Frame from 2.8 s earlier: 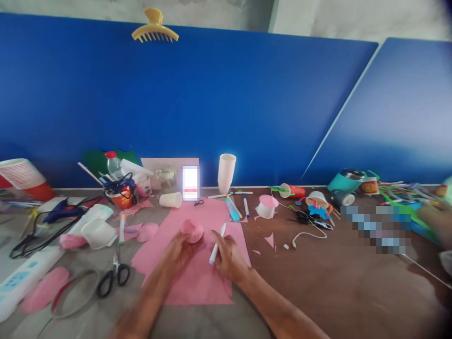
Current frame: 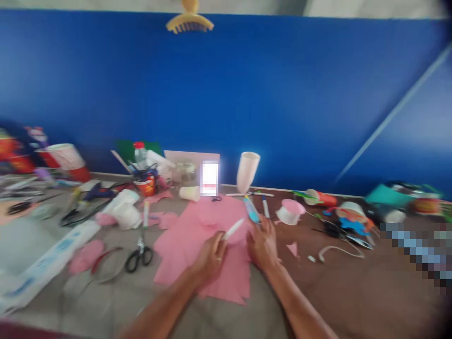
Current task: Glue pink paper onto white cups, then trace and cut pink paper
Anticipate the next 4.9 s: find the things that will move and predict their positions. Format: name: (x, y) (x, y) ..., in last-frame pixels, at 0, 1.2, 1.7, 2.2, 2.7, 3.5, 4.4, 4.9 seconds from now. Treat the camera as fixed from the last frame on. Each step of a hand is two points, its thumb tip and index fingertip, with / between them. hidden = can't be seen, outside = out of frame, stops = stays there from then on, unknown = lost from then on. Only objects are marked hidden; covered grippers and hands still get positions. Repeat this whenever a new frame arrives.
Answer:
white marker pen: hidden (218, 222) (218, 222) (214, 229) (225, 227) (227, 227) (227, 230) (238, 221)
small marker cap: hidden hidden hidden (189, 202) (251, 215) (245, 219) (240, 225) (253, 218)
right hand: (249, 231)/(244, 220) (217, 239)/(209, 232) (153, 223)/(150, 225) (183, 202)/(183, 202) (253, 211)/(253, 213) (245, 216)/(244, 217) (236, 221)/(238, 228) (253, 212)/(252, 217)

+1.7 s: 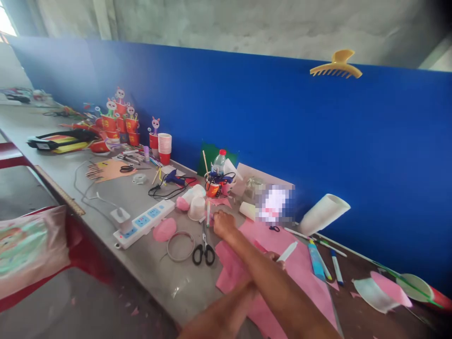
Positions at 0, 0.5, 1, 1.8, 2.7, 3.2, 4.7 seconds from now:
white marker pen: (286, 253) (281, 259) (306, 267) (309, 268) (310, 271) (327, 267) (321, 255)
blue glue stick: (316, 260) (316, 260) (316, 260) (316, 260) (316, 260) (316, 260) (297, 270)
blue glue stick cap: (319, 272) (319, 272) (319, 272) (319, 272) (319, 272) (319, 272) (346, 275)
small marker cap: hidden (268, 220) (336, 267) (327, 268) (322, 272) (341, 273) hidden
left hand: (283, 259)/(287, 266) (287, 258)/(288, 258) (300, 271)/(294, 274) (302, 272)/(297, 273) (298, 271)/(294, 277) (300, 271)/(296, 258) (299, 279)/(299, 266)
right hand: (216, 221)/(213, 222) (263, 217)/(259, 217) (341, 264)/(337, 265) (329, 265)/(324, 265) (319, 266)/(317, 274) (346, 266)/(337, 270) (334, 267)/(323, 268)

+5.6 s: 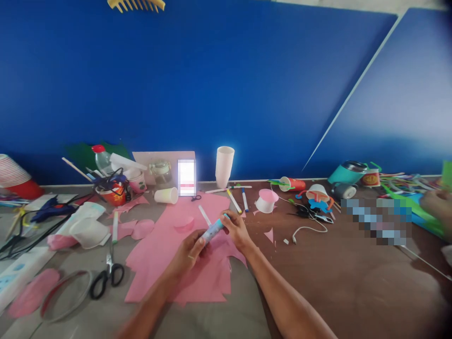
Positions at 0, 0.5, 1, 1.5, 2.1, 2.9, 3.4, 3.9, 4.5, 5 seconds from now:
blue glue stick: (211, 232) (212, 233) (211, 233) (206, 232) (208, 237) (210, 234) (208, 235) (209, 237) (220, 223) (221, 222)
blue glue stick cap: (223, 220) (222, 223) (244, 205) (217, 202) stops
left hand: (207, 236)/(212, 236) (211, 239)/(208, 250) (206, 234)/(211, 241) (203, 240)/(208, 236) (202, 238)/(210, 246) (211, 248)/(209, 232) (213, 250)/(206, 245) (211, 252)/(214, 249) (194, 234)/(193, 227) (179, 227)/(182, 224)
right hand: (220, 215)/(221, 221) (216, 216)/(220, 226) (248, 199)/(238, 199) (212, 228)/(206, 221) (205, 237)/(203, 236) (205, 232)/(208, 230) (203, 233)/(205, 233) unknown

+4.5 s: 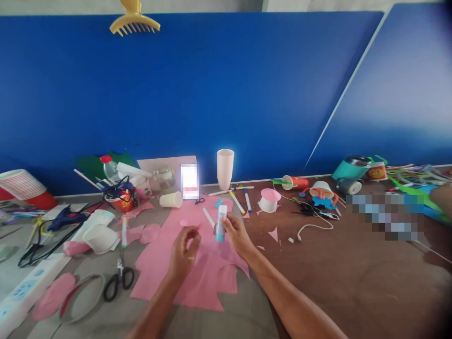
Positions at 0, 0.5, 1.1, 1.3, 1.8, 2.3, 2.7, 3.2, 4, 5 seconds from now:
pink paper circle: (190, 222) (191, 226) (205, 230) (205, 234) (206, 238) (206, 238) (205, 238) (204, 240) (206, 243) (210, 237)
blue glue stick: (221, 223) (222, 223) (230, 210) (227, 216) (218, 228) (215, 230) (217, 229) (214, 230) (211, 229) (222, 226)
left hand: (198, 236)/(197, 229) (184, 230)/(187, 227) (193, 234)/(199, 235) (193, 235)/(199, 235) (192, 237)/(200, 236) (200, 237)/(202, 227) (197, 237)/(201, 226) (202, 243)/(205, 228) (197, 240)/(203, 230) (201, 244)/(208, 247)
right hand: (221, 215)/(220, 226) (217, 221)/(218, 211) (236, 220)/(226, 212) (222, 215)/(222, 221) (210, 230)/(215, 236) (209, 233)/(213, 236) (212, 229)/(213, 236) (209, 235)/(211, 234) (205, 235)/(209, 233) (216, 224)/(221, 235)

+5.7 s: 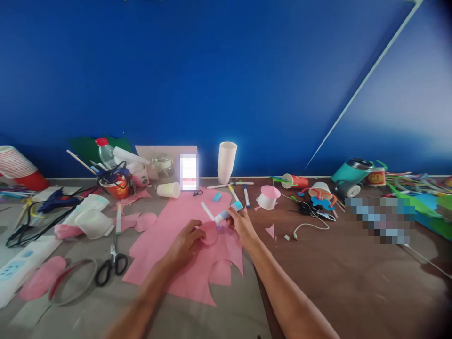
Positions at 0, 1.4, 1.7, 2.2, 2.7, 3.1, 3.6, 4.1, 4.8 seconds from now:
blue glue stick: (229, 212) (215, 226) (219, 225) (227, 214) (224, 220) (217, 226) (218, 222) (217, 219) (221, 221)
left hand: (195, 238)/(203, 241) (194, 239)/(205, 233) (197, 239)/(205, 242) (198, 235)/(204, 239) (197, 238)/(205, 241) (199, 237)/(205, 242) (203, 239)/(207, 244) (204, 239)/(208, 244) (200, 236)/(206, 241)
right hand: (225, 205)/(229, 219) (211, 234)/(212, 232) (214, 224)/(221, 226) (227, 207)/(230, 216) (221, 216)/(225, 221) (214, 229)/(219, 232) (212, 223)/(217, 225) (211, 223)/(217, 220) (215, 223)/(220, 225)

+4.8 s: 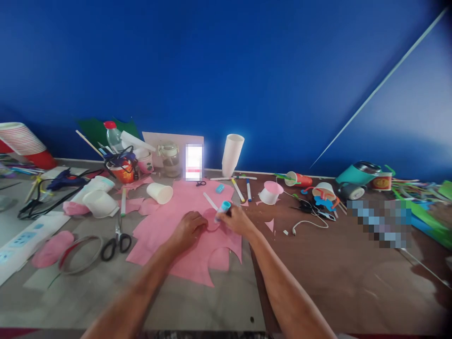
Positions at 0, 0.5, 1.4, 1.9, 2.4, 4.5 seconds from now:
pink paper circle: (211, 220) (213, 223) (214, 225) (215, 226) (215, 227) (209, 233)
blue glue stick: (222, 211) (235, 204) (221, 211) (223, 218) (231, 214) (217, 223)
right hand: (217, 213)/(221, 215) (236, 197)/(238, 204) (215, 215)/(222, 217) (220, 224)/(222, 223) (230, 217)/(229, 213) (213, 224)/(216, 229)

